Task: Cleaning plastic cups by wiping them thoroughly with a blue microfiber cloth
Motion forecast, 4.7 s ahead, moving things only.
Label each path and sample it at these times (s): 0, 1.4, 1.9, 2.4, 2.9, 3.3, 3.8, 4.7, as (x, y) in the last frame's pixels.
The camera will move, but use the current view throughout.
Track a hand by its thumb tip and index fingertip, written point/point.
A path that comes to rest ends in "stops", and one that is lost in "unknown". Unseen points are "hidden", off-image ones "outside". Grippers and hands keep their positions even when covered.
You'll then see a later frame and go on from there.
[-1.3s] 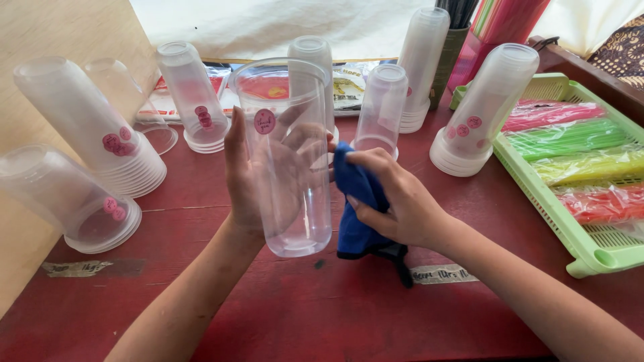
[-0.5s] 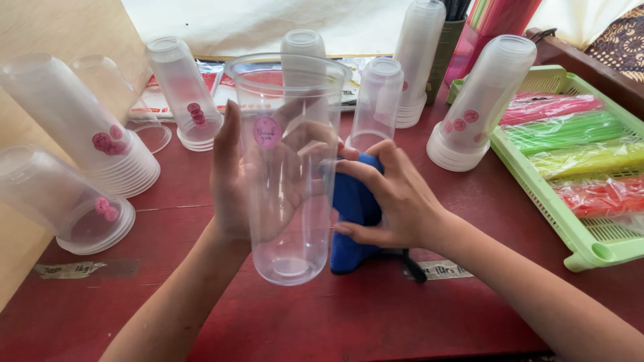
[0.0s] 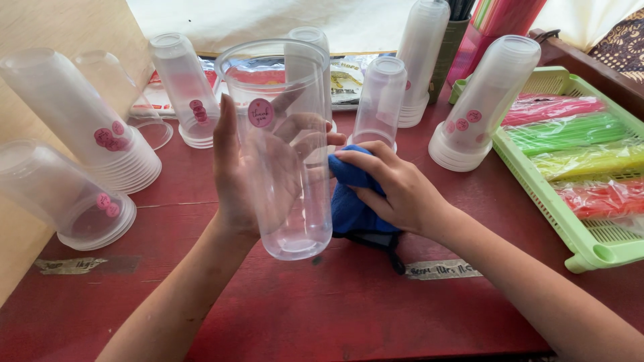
clear plastic cup with pink sticker: (285, 151) (319, 172) (317, 175) (315, 174) (321, 178) (307, 175) (310, 185) (317, 189)
blue microfiber cloth: (358, 199) (363, 195) (357, 199) (370, 208) (383, 197) (374, 243) (390, 196) (382, 205)
left hand: (224, 103)/(305, 91) (297, 138)/(299, 130) (294, 138)/(301, 134) (291, 139)/(295, 134) (317, 144)/(319, 130) (307, 139)/(316, 138) (315, 145)/(332, 153) (307, 144)/(331, 159)
right hand: (355, 186)/(340, 154) (365, 197)/(349, 135) (350, 207)/(342, 146) (354, 183)/(338, 158) (369, 164)/(355, 137) (341, 236)/(313, 225) (371, 163)/(357, 143) (356, 174)/(341, 154)

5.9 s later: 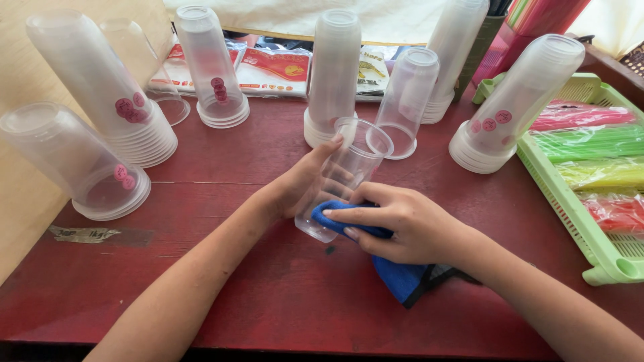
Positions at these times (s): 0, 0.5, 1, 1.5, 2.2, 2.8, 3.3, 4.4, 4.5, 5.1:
blue microfiber cloth: (390, 251) (407, 205) (402, 195) (389, 230) (412, 224) (406, 209) (403, 210) (390, 215) (390, 214) (383, 222)
left hand: (343, 133)/(355, 176) (351, 141)/(358, 163) stops
right hand: (348, 230)/(326, 216) (377, 173)/(365, 154) (382, 163)/(372, 144) (354, 208)/(337, 189) (374, 200)/(358, 184) (375, 182)/(364, 167) (374, 182)/(362, 166) (363, 188)/(348, 168) (363, 188)/(348, 168) (358, 198)/(345, 178)

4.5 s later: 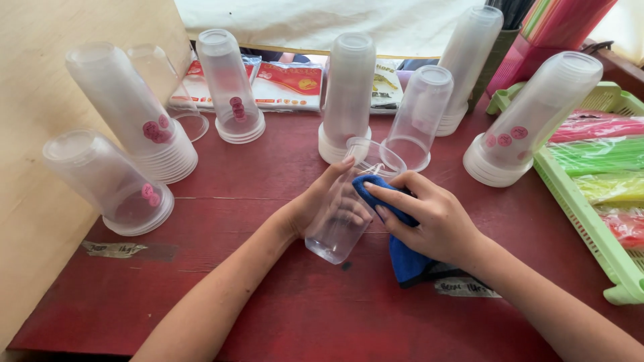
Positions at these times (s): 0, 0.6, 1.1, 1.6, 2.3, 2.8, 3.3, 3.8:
blue microfiber cloth: (404, 234) (398, 242) (396, 252) (395, 250) (414, 217) (404, 241) (403, 248) (407, 230)
left hand: (353, 157)/(375, 178) (351, 159)/(373, 178) (349, 159)/(373, 179) (351, 158)/(373, 178) (345, 161)/(367, 177) (345, 158)/(365, 170) (343, 156)/(365, 170) (345, 155)/(374, 172)
right hand: (378, 208)/(363, 188) (373, 217)/(360, 198) (369, 227)/(355, 209) (370, 227)/(356, 208) (394, 188)/(385, 166) (373, 212)/(361, 193) (372, 221)/(359, 202) (385, 204)/(366, 181)

